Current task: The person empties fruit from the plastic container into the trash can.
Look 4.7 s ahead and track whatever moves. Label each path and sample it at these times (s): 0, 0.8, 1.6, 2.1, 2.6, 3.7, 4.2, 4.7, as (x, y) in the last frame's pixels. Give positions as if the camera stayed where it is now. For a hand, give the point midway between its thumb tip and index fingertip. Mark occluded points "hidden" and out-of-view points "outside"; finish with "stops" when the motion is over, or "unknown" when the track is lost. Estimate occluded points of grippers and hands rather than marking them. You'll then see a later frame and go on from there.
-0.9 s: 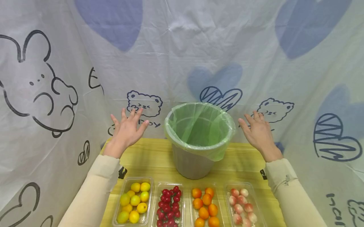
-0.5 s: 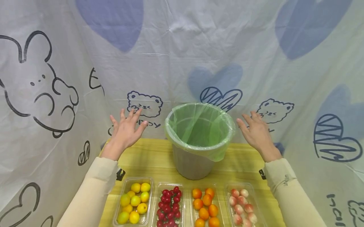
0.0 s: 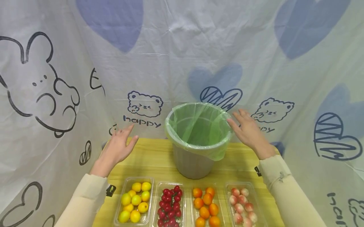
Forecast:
clear plastic container: (134, 201) (134, 201) (134, 201) (134, 201) (135, 201) (136, 188) (138, 173) (139, 152)
bunch of yellow lemons: (135, 202) (135, 202) (135, 202) (135, 202) (136, 202) (136, 188) (138, 173) (138, 154)
left hand: (137, 129) (121, 169) (125, 182) (126, 186) (127, 186) (126, 176) (128, 162) (127, 144)
right hand: (227, 115) (218, 120) unknown

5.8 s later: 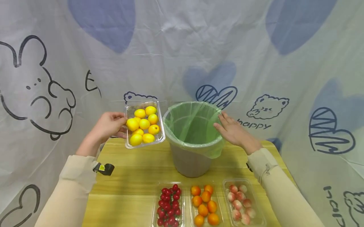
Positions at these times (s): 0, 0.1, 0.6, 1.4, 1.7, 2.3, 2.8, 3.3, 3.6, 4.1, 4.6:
clear plastic container: (144, 124) (146, 123) (157, 114) (180, 109) (182, 108) (183, 105) (186, 104) (186, 102) stops
bunch of yellow lemons: (143, 126) (145, 124) (156, 116) (179, 112) (181, 110) (183, 108) (185, 105) (185, 104) (185, 103) (186, 111) (183, 110)
left hand: (131, 118) (133, 116) (143, 109) (165, 104) (167, 102) (169, 99) (171, 98) stops

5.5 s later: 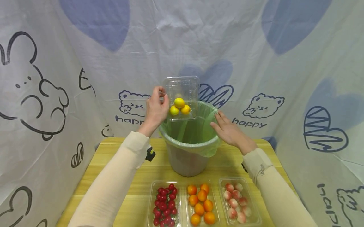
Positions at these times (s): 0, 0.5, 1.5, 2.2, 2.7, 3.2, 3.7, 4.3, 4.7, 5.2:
clear plastic container: (182, 98) (182, 98) (180, 96) (165, 93) (152, 95) (137, 105) (128, 119) (127, 139) (127, 149) (126, 168)
left hand: (166, 95) (166, 94) (164, 93) (150, 90) (136, 92) (122, 101) (113, 114) (114, 132) (116, 141) (115, 157)

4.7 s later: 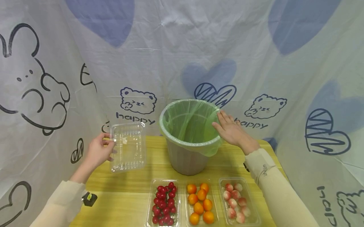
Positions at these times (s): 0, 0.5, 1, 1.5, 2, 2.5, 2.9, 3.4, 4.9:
clear plastic container: (128, 147) (126, 165) (122, 185) (120, 194) (120, 198) stops
left hand: (117, 138) (115, 154) (113, 171) (112, 180) (111, 184) (110, 183) (108, 173) (127, 169) (151, 185)

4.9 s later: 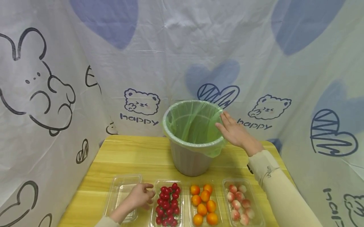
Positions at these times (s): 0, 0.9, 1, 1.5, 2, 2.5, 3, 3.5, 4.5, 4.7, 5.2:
clear plastic container of red cherry tomatoes: (168, 204) (168, 204) (168, 204) (167, 200) (163, 194) (159, 185) (153, 173) (146, 158) (149, 131) (152, 127) (161, 116)
left hand: (155, 185) (156, 193) (157, 193) (155, 189) (152, 183) (146, 176) (140, 166) (132, 152) (135, 127) (138, 123) (147, 115)

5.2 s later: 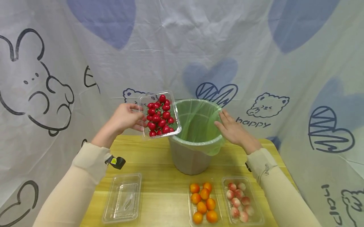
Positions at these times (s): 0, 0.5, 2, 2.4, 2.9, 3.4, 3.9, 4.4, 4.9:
clear plastic container of red cherry tomatoes: (160, 115) (169, 107) (182, 105) (182, 104) (183, 103) (184, 102) stops
left hand: (145, 114) (155, 107) (168, 100) (168, 100) (168, 100) (169, 100) stops

